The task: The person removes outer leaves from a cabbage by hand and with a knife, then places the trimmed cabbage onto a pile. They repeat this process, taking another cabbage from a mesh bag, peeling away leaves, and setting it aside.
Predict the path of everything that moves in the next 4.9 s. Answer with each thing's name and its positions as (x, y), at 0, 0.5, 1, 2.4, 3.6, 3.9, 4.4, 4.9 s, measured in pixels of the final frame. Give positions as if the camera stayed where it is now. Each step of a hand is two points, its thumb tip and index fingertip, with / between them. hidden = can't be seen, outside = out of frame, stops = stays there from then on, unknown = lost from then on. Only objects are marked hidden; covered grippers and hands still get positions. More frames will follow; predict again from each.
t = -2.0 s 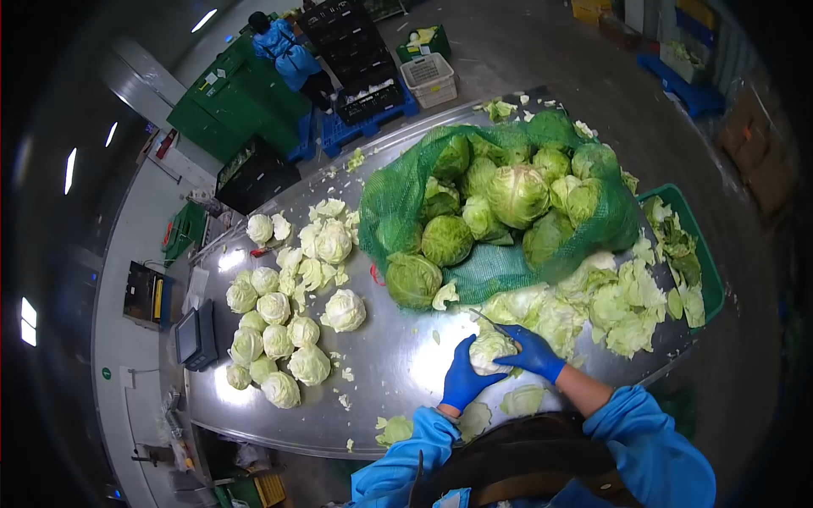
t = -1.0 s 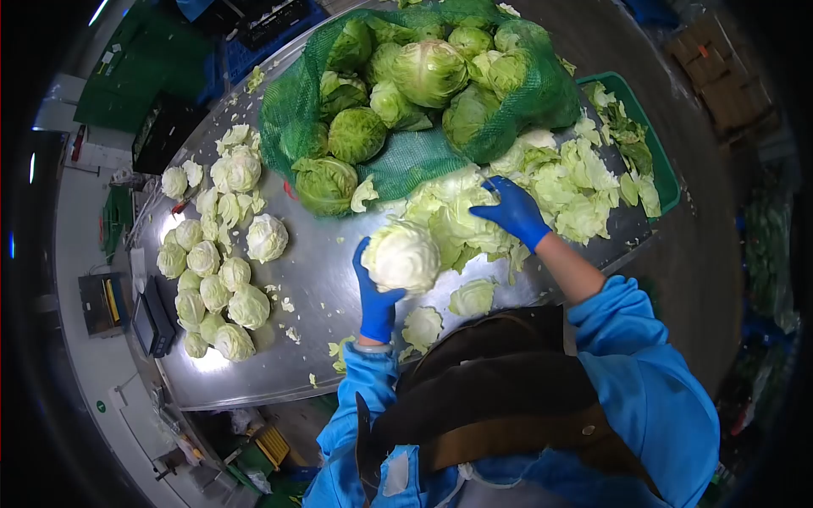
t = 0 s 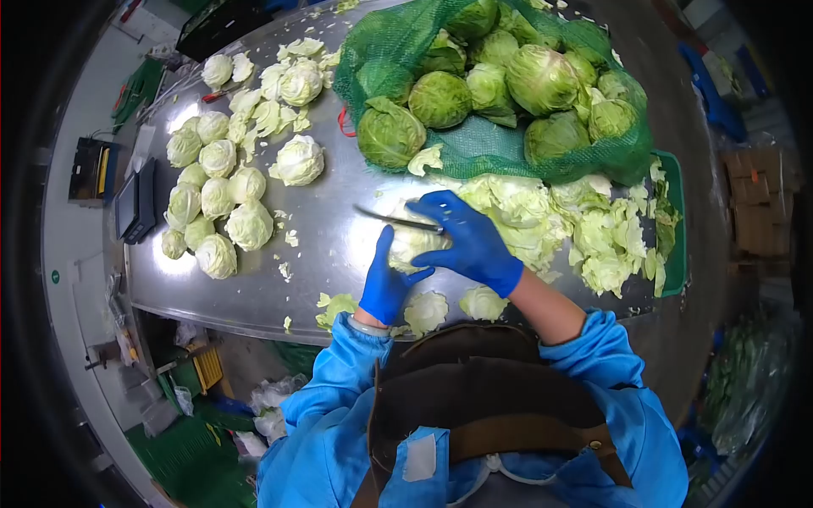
pale peeled cabbage: (414, 237) (412, 230) (410, 239) (252, 153) stops
green cabbage: (390, 135) (390, 135) (390, 135) (390, 135) (452, 228) (481, 247) (506, 247) (509, 246)
curved knife: (417, 225) (557, 190) (480, 200) hidden (484, 205) (522, 230) (520, 272) (515, 263)
bunch of loose cabbage leaves: (514, 218) (514, 218) (514, 218) (516, 220) (578, 222) stops
left hand: (386, 230)/(414, 223) (398, 244)/(421, 216) (415, 250)/(430, 225) (262, 153)/(252, 144) (451, 246)/(424, 207) (478, 281)/(455, 219) (512, 277)/(497, 218) (514, 275)/(501, 220)
right hand: (420, 248)/(420, 210) (522, 214)/(529, 202) (457, 242)/(455, 212) (455, 238)/(441, 219) (479, 231)/(466, 199) (517, 254)/(517, 233) (522, 289)/(521, 277) (523, 276)/(516, 278)

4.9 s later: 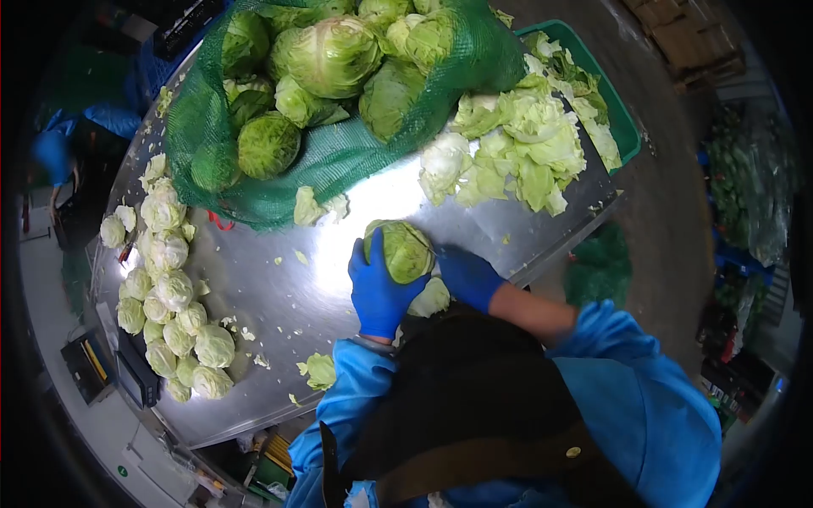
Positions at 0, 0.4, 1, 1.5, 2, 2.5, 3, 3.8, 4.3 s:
green cabbage: (399, 251) (373, 275) (405, 267) (392, 269) (399, 273) (381, 278) (405, 265) (403, 273) (389, 260)
curved knife: (429, 248) (437, 239) hidden hidden (408, 217) (367, 224) (431, 262) (443, 245) hidden
left hand: (425, 271)/(376, 230) (385, 311)/(334, 264) (403, 286)/(375, 246) (392, 282)/(361, 259) (396, 289)/(359, 264) (384, 305)/(328, 282) (429, 285)/(373, 247) (416, 300)/(364, 254) (387, 277)/(352, 242)
right hand: (443, 259)/(441, 260) (446, 254)/(443, 253) (419, 235)/(409, 226) (416, 261)/(404, 243) (417, 231)/(416, 217) (381, 256)/(367, 213) (456, 281)/(451, 269) (456, 266)/(457, 262) (427, 247)/(413, 228)

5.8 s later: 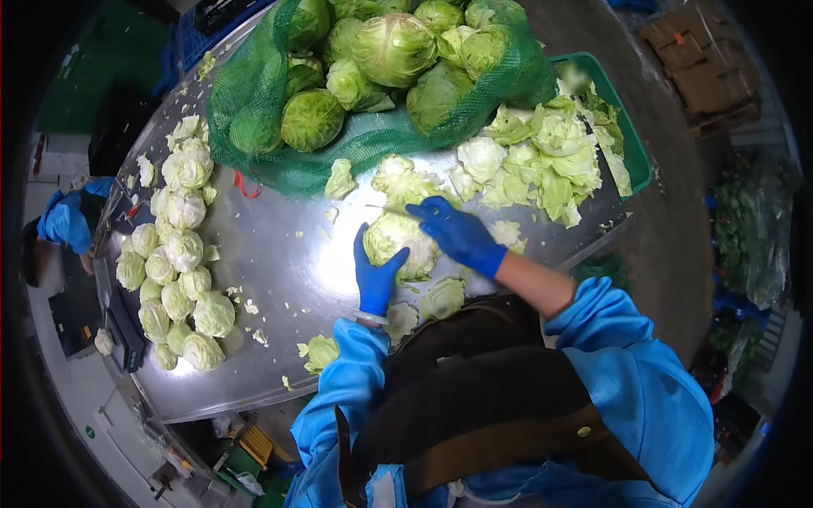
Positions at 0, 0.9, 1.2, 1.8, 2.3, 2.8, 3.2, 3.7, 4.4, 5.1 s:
green cabbage: (400, 245) (383, 239) (387, 239) (378, 252) (390, 246) (362, 258) (369, 256) (369, 260) (382, 244) (380, 261)
curved knife: (404, 213) (396, 189) (393, 183) (403, 191) (410, 197) (395, 210) (382, 222) (412, 195) hidden hidden
left hand: (406, 251)/(368, 226) (397, 244)/(353, 220) (407, 243)/(357, 221) (372, 257)/(337, 249) (403, 267)/(365, 227) (365, 273)/(331, 259) (383, 270)/(339, 251) (367, 281)/(339, 253) (388, 249)/(353, 229) (391, 286)/(354, 248)
right hand: (422, 229)/(415, 209) (409, 228)/(400, 207) (406, 198)/(403, 186) (414, 212)/(416, 189) (414, 212)/(416, 196) (399, 219)/(411, 188) (392, 249)/(400, 237) (418, 220)/(422, 203) (404, 220)/(396, 205) (378, 250)/(384, 206)

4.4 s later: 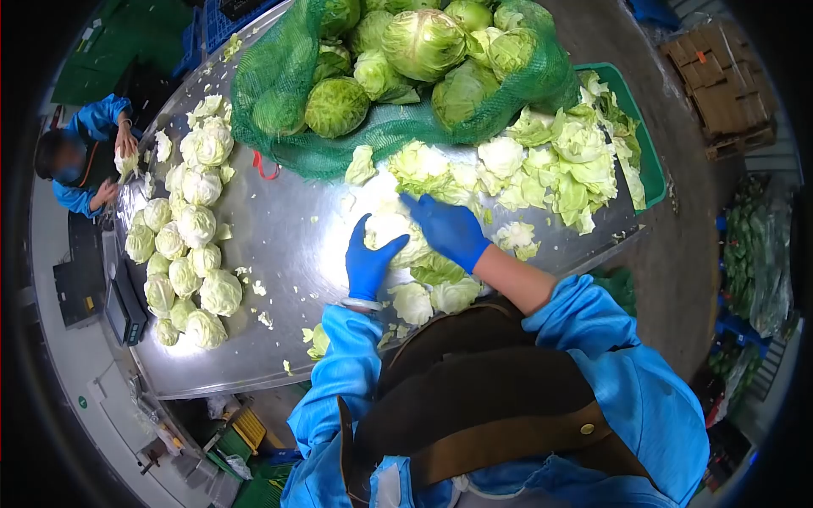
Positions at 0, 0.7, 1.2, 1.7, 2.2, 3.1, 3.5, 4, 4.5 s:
green cabbage: (398, 234) (395, 248) (382, 266) (372, 269) (390, 266) (409, 297) (407, 270) (402, 254) (410, 253)
curved knife: hidden hidden (383, 236) hidden hidden (451, 216) (446, 210) (440, 203) (413, 195)
left hand: (403, 239)/(370, 218) (403, 276)/(369, 235) (384, 280)/(354, 259) (339, 261)/(356, 248) (401, 277)/(363, 227) (400, 304)/(379, 235) (375, 262)/(365, 220) (376, 250)/(389, 232) (370, 243)/(407, 230)
right hand: (422, 211)/(415, 196) (394, 239)/(402, 196) (384, 272)/(393, 228) (393, 228)/(401, 204) (391, 274)/(384, 228) (476, 253)/(457, 229) (422, 281)/(401, 230) (462, 232)/(453, 217) (418, 237)/(416, 220)

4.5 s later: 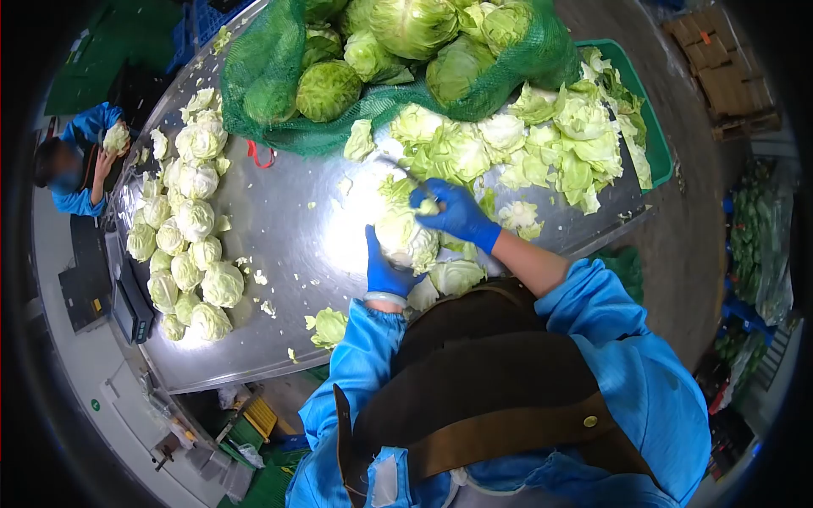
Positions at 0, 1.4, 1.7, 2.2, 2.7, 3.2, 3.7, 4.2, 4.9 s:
green cabbage: (405, 237) (391, 226) (383, 232) (358, 250) (284, 245) (166, 268) (172, 234) stops
large green cabbage with pale veins: (414, 23) (414, 23) (414, 23) (414, 23) (414, 23) (414, 23) (414, 23) (416, 24) (406, 211)
curved knife: (409, 177) hidden hidden (423, 129) (413, 135) (387, 253) hidden hidden (451, 216)
bunch of loose cabbage leaves: (522, 147) (522, 147) (522, 147) (522, 147) (522, 147) (522, 147) (533, 133) (589, 111) (582, 113)
left hand: (367, 227)/(405, 213) (376, 220)/(362, 211) (347, 235)/(364, 217) (352, 251)/(370, 220) (278, 259)/(283, 226) (172, 273)/(174, 266) (303, 103)/(314, 91) (422, 20)/(378, 0) (424, 227)/(371, 183)
right hand: (416, 220)/(413, 202) (405, 230)/(402, 193) (467, 161)/(467, 143) (409, 184)/(414, 165) (408, 192)/(399, 165) (409, 243)/(388, 230) (482, 207)/(461, 196) (605, 164)/(591, 148) (469, 237)/(459, 219)

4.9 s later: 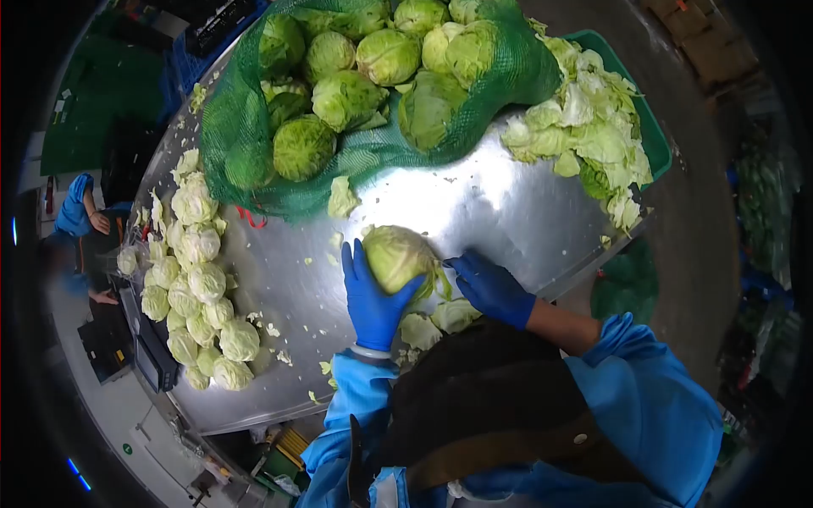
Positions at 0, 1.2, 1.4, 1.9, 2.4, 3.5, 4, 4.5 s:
large green cabbage with pale veins: (396, 263) (391, 248) (388, 257) (384, 283) (417, 272) (428, 258) (413, 251) (401, 269)
curved knife: (441, 263) hidden hidden (452, 255) hidden (438, 194) (411, 223) (451, 188)
left hand: (415, 279)/(356, 244) (404, 257)/(352, 217) (398, 284)/(344, 238) (381, 303)/(351, 276) (410, 287)/(385, 260) (435, 280)/(390, 245) (423, 260)/(378, 253) (396, 295)/(375, 262)
right hand: (461, 281)/(449, 264) (434, 242)/(434, 243) (439, 250)/(439, 248) (463, 264)/(463, 251) (435, 241)/(434, 228) (448, 206)/(445, 195) (436, 242)/(427, 221) (458, 217)/(468, 206)

